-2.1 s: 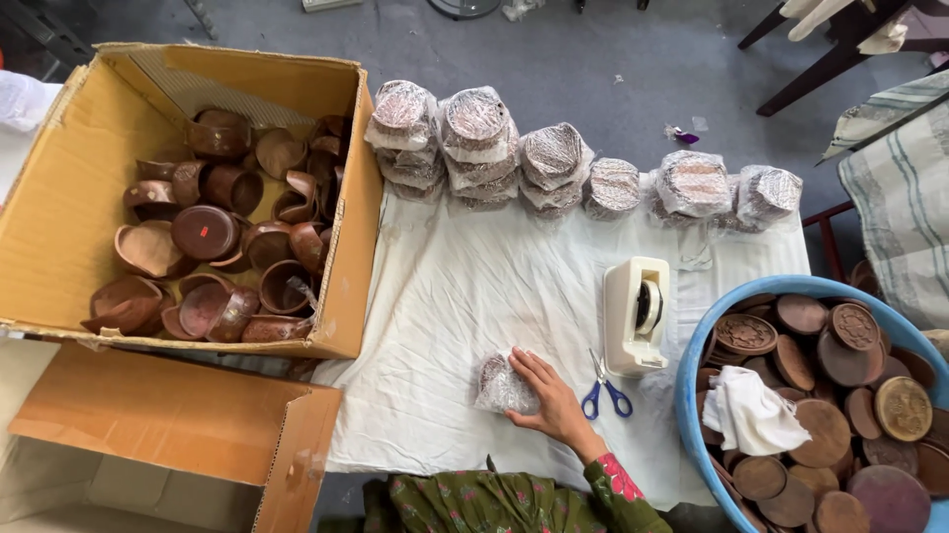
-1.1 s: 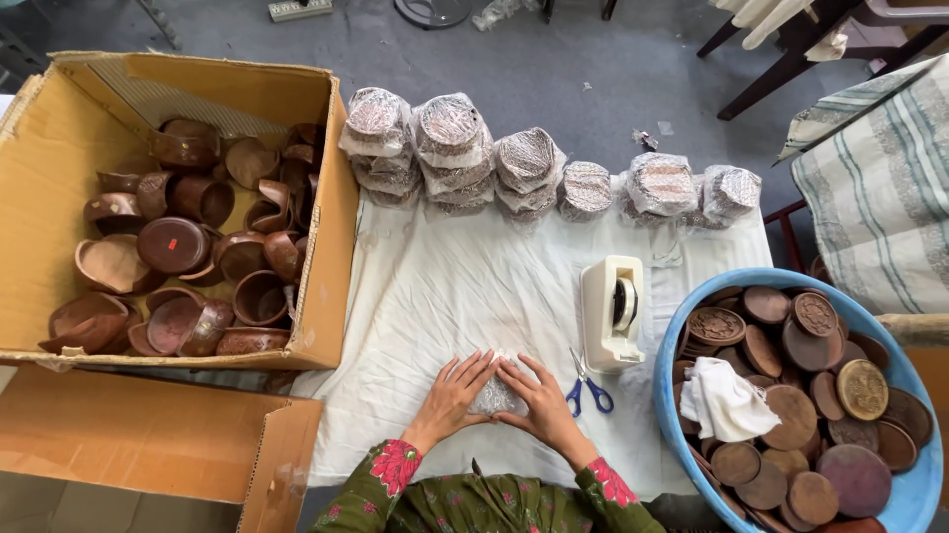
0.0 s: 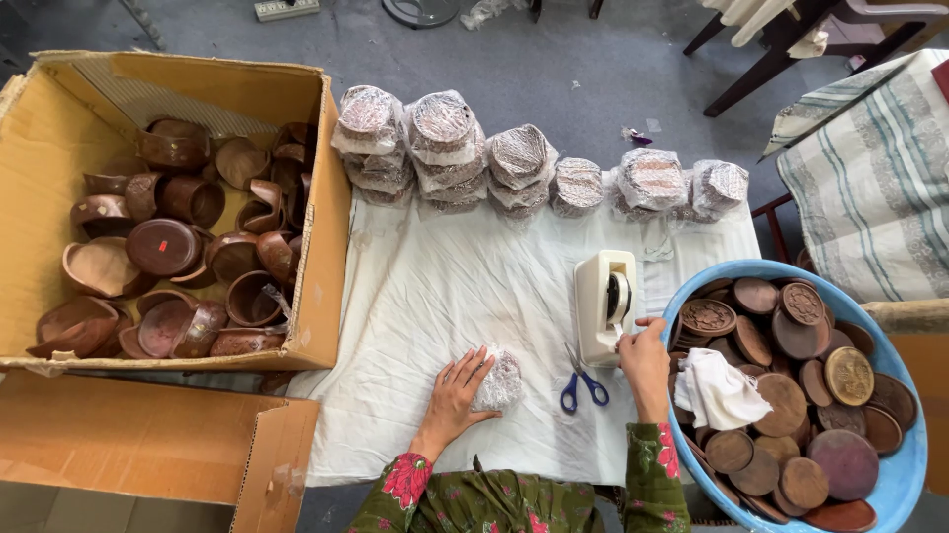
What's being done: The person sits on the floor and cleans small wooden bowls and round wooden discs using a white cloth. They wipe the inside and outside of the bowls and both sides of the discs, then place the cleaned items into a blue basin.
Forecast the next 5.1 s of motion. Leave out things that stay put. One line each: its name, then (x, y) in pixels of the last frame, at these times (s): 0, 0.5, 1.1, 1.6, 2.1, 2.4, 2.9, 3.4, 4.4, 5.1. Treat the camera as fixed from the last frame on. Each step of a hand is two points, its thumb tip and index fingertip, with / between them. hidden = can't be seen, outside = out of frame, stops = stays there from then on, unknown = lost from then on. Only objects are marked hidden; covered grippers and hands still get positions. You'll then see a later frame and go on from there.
strip of clear tape: (623, 332) (630, 347) (629, 372) (622, 402) (512, 359) (509, 354) (506, 351) (505, 361) (504, 364) hidden
right hand: (625, 335)/(642, 324) (636, 342)/(650, 338) (617, 365)/(625, 370) (612, 388)/(622, 393) (502, 361)/(524, 351) (495, 355)/(520, 345) (499, 354)/(515, 342) (539, 348)/(517, 362) (505, 372)/(512, 371) (503, 388)/(499, 370)

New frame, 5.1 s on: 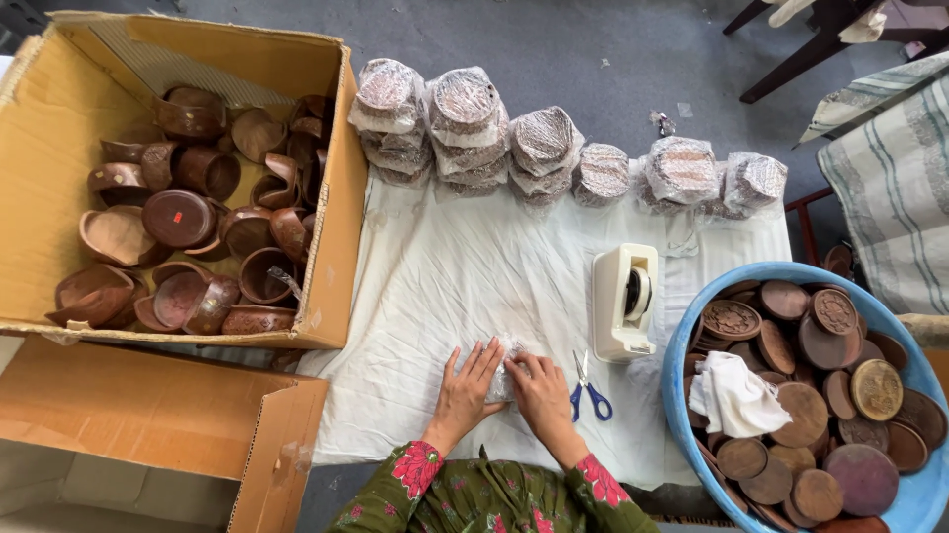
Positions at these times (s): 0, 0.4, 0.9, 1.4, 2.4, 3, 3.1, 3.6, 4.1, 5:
bubble-wrapped bundle: (503, 373) (510, 371) (516, 367) (505, 343) (500, 333) (494, 339) (493, 340) (488, 345) (503, 339) (571, 264)
left hand: (502, 403)/(500, 347) (504, 403)/(500, 347) (508, 396)/(500, 340) (484, 337)/(478, 359) (511, 324)/(503, 300) (510, 322)/(502, 301) (509, 320)/(500, 300) (436, 341)/(414, 318) (448, 349)/(430, 324) (447, 347)/(434, 325)
right hand: (511, 378)/(508, 360) (533, 374)/(525, 359) (551, 360)/(535, 346) (564, 362)/(559, 347) (511, 324)/(508, 307) (511, 323)/(506, 308) (510, 321)/(504, 308) (484, 376)/(502, 308) (488, 372)/(525, 303) (555, 295)/(591, 236)

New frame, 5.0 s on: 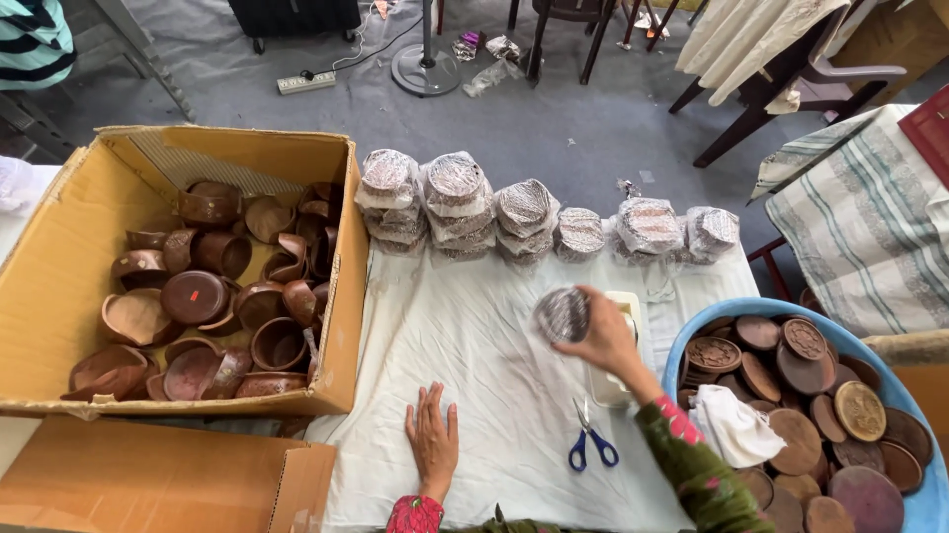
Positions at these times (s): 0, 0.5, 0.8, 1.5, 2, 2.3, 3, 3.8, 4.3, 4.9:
bubble-wrapped bundle: (564, 315) (606, 228) (597, 219) (589, 219) stops
left hand: (453, 405)/(439, 384) (453, 406)/(440, 386) (453, 411)/(440, 390) (451, 410)/(440, 391) (452, 409)/(440, 389) (452, 407)/(442, 388) (450, 406)/(439, 386) outside/(405, 515) (305, 531)/(303, 516) (188, 346)/(163, 330)
right hand: (552, 344)/(579, 288) (584, 228)/(633, 209) (576, 212)/(628, 204) (568, 227)/(610, 198) (561, 233)/(604, 199) (553, 238)/(587, 205) (561, 438)/(588, 403) (502, 433)/(511, 389) stops

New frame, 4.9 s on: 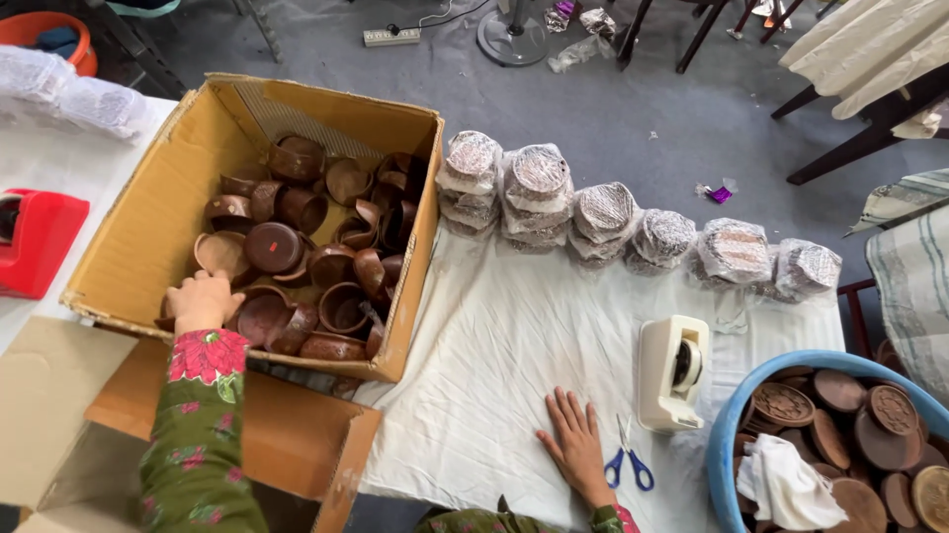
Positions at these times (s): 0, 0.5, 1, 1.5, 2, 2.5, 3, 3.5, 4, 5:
carved wooden bowl: (332, 349) (332, 349) (332, 349) (326, 348) (332, 306) (332, 342) (340, 331) (347, 332) stops
brown wooden bowl: (295, 329) (295, 329) (295, 329) (295, 329) (295, 329) (295, 329) (295, 329) (295, 329) (298, 294) (258, 270)
left hand: (250, 293)/(230, 274) (303, 266)/(297, 244) (352, 268)/(334, 278) (349, 356)/(342, 301) (318, 267)/(318, 256) (345, 339)/(342, 311) (351, 328)/(342, 322) (281, 322)/(254, 272) (299, 298)/(291, 278) (251, 258)/(263, 260)

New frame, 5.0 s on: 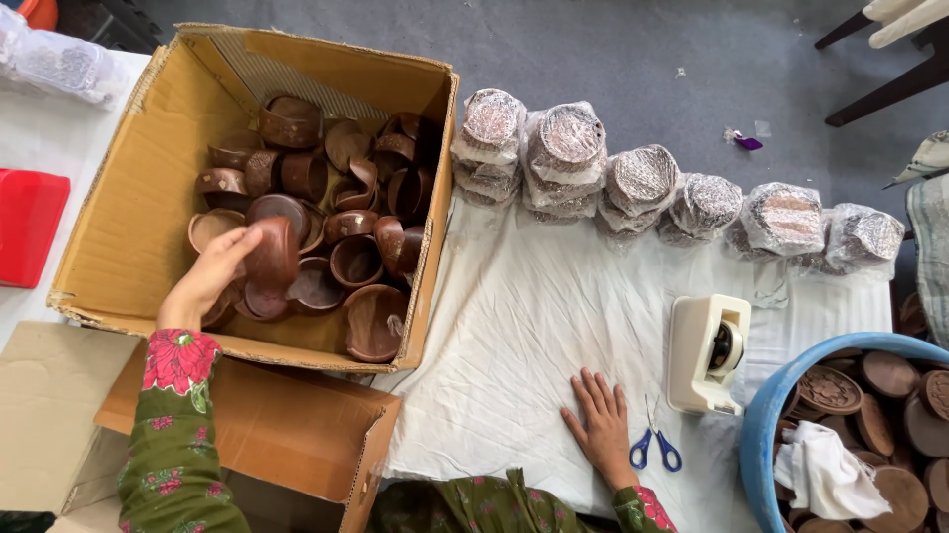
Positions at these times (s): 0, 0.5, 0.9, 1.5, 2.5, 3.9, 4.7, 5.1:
carved wooden bowl: (377, 321) (377, 321) (353, 288) (451, 260) (603, 398) (602, 395) stops
brown wooden bowl: (273, 255) (344, 240) (332, 230) stops
white cloth: (827, 474) (827, 474) (827, 474) (827, 474) (827, 474) (774, 439) (585, 393) (587, 386)
left hand: (263, 239)/(275, 238) (363, 304)/(344, 250) (318, 266)/(315, 223) (412, 276)/(417, 267) (601, 438)/(575, 359) (596, 431)/(572, 363) stops
right hand: (564, 410)/(576, 376) (558, 411)/(571, 376) (559, 410)/(573, 376) (558, 406)/(568, 376) (643, 405)/(645, 385) (780, 456)/(791, 450) (601, 412)/(593, 396) (595, 418)/(581, 404)

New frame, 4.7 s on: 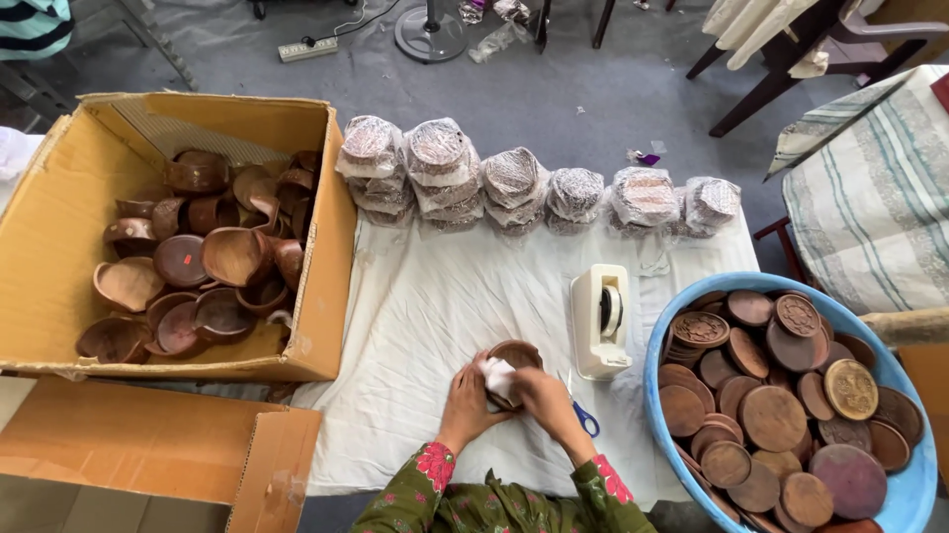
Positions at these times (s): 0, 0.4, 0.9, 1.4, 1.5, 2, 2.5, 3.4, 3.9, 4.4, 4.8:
carved wooden bowl: (513, 370) (512, 374) (512, 375) (513, 374) (512, 376) (521, 363) (518, 371) (524, 383) (525, 377) (518, 387) (519, 390)
white cloth: (498, 376) (505, 373) (510, 370) (503, 384) (512, 383) (579, 377) (522, 334) (521, 352) (519, 339) (527, 362) (527, 354)
left hand: (516, 413)/(483, 354) (516, 414)/(483, 353) (513, 408)/(484, 352) (516, 414)/(484, 352) (519, 417)/(482, 351) (525, 367)/(522, 363) (507, 354)/(528, 365) (515, 359)/(528, 363) (510, 346)/(523, 356) (517, 346)/(526, 360) (512, 353)/(517, 357)
right hand: (517, 393)/(507, 379) (516, 402)/(502, 392) (510, 380)/(513, 366) (510, 381)/(514, 380) (524, 373)/(520, 372) (590, 381)/(591, 362) (524, 337)/(525, 320) (527, 346)/(523, 335) (522, 334)/(514, 324) (529, 360)/(533, 342) (531, 350)/(530, 332)

